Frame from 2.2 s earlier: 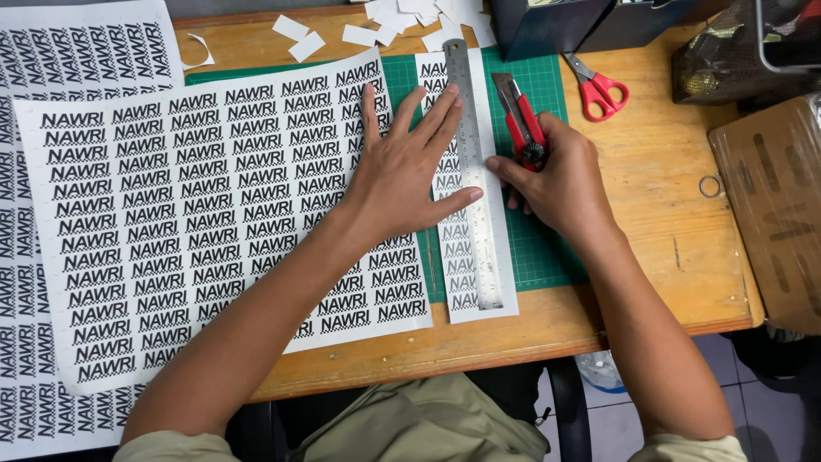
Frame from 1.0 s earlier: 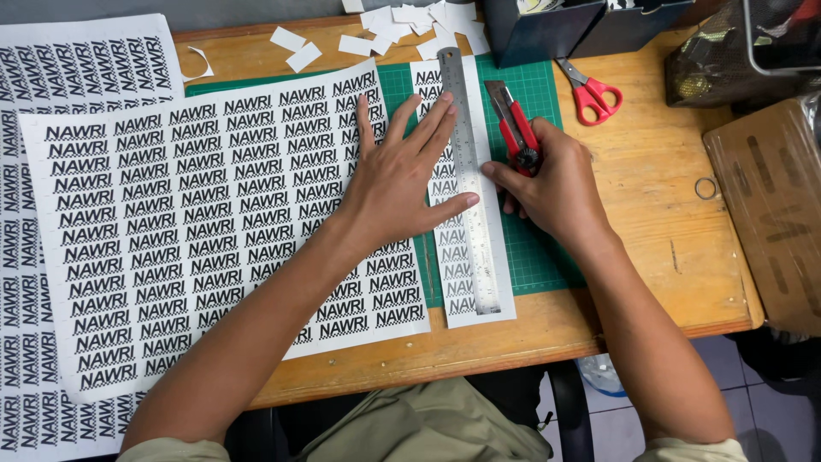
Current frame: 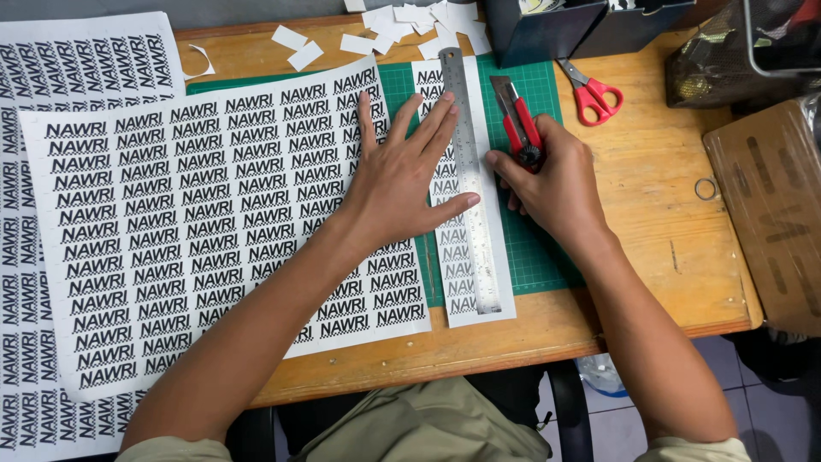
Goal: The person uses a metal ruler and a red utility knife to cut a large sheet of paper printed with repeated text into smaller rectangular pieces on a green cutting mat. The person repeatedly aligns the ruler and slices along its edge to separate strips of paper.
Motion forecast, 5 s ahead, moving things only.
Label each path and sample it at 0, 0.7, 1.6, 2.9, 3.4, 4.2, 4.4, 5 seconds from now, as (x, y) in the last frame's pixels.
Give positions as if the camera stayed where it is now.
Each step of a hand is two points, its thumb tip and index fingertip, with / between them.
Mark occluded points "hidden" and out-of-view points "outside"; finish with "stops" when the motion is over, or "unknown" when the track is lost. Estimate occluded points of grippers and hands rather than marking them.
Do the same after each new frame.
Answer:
red utility knife: (518, 122) (522, 112) (498, 132) (497, 133) (504, 128) (509, 133) stops
large sheet printed with NAWRI text: (231, 221) (231, 221) (231, 221) (231, 221) (231, 221) (213, 231) (208, 229) (211, 216)
left hand: (480, 198)/(456, 107) (480, 198)/(457, 107) (479, 198)/(458, 109) (476, 200)/(458, 109) (478, 203)/(458, 116) (477, 211)/(462, 120) stops
right hand: (488, 155)/(521, 159) (497, 140)/(523, 145) (477, 170)/(515, 158) (477, 173)/(510, 156) (475, 174)/(505, 146) (474, 179)/(522, 156) stops

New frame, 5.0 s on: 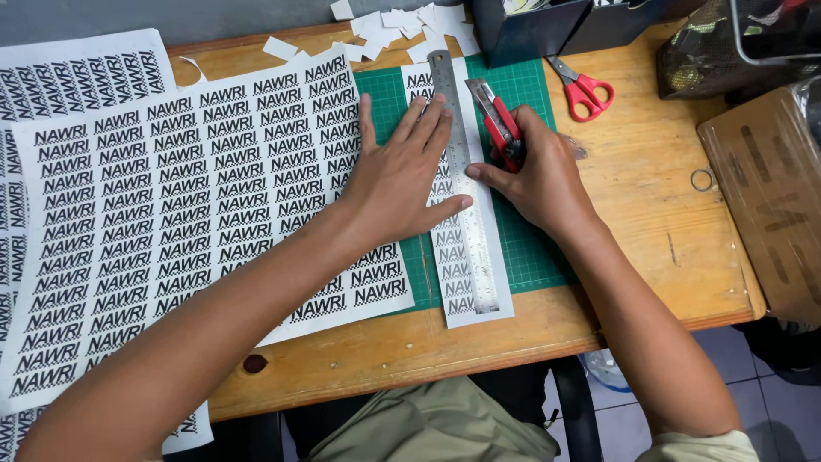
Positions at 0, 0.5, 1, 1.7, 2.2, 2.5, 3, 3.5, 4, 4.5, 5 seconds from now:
red utility knife: (496, 122) (478, 130) (491, 131) (491, 130) (492, 129) (491, 131) (491, 130) (492, 126) (489, 128) (488, 130) (515, 109)
large sheet printed with NAWRI text: (195, 218) (175, 238) (170, 226) (178, 223) stops
left hand: (475, 200)/(449, 113) (465, 203)/(434, 125) (473, 203)/(449, 126) stops
right hand: (467, 172)/(510, 144) (455, 178)/(493, 148) (466, 178)/(504, 149) (467, 180)/(503, 148) (468, 179)/(507, 149) (467, 180)/(506, 150) (466, 179)/(502, 148) (476, 178)/(504, 151) (476, 180)/(506, 151) (475, 180)/(505, 151) (489, 142)/(510, 134)

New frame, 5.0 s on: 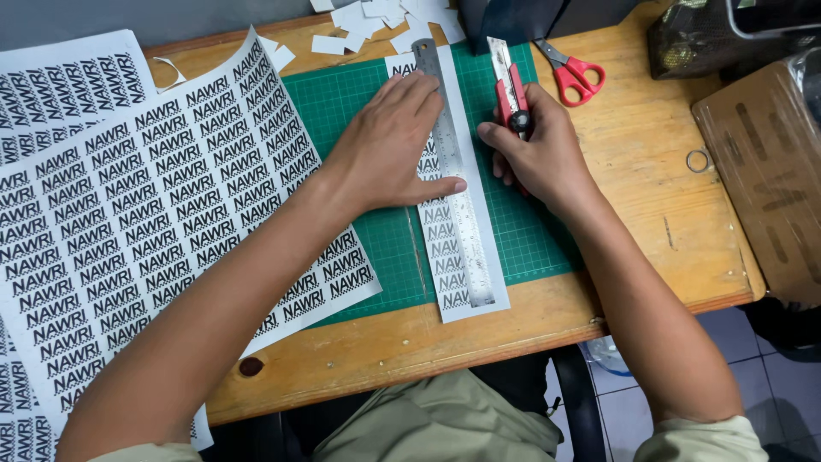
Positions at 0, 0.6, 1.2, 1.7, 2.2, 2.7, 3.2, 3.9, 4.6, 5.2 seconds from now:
red utility knife: (509, 90) (478, 89) (471, 75) (470, 75) (471, 73) (472, 74) (474, 73) (474, 72) (476, 72) (460, 73)
right hand: (480, 125)/(503, 118) (479, 125)/(478, 71) (464, 107)/(471, 52) (461, 106)/(473, 50) (460, 106)/(474, 49) (460, 106)/(474, 50) (464, 101)/(474, 51) (465, 99)/(475, 52) (466, 99)/(476, 47) (471, 101)/(466, 42)

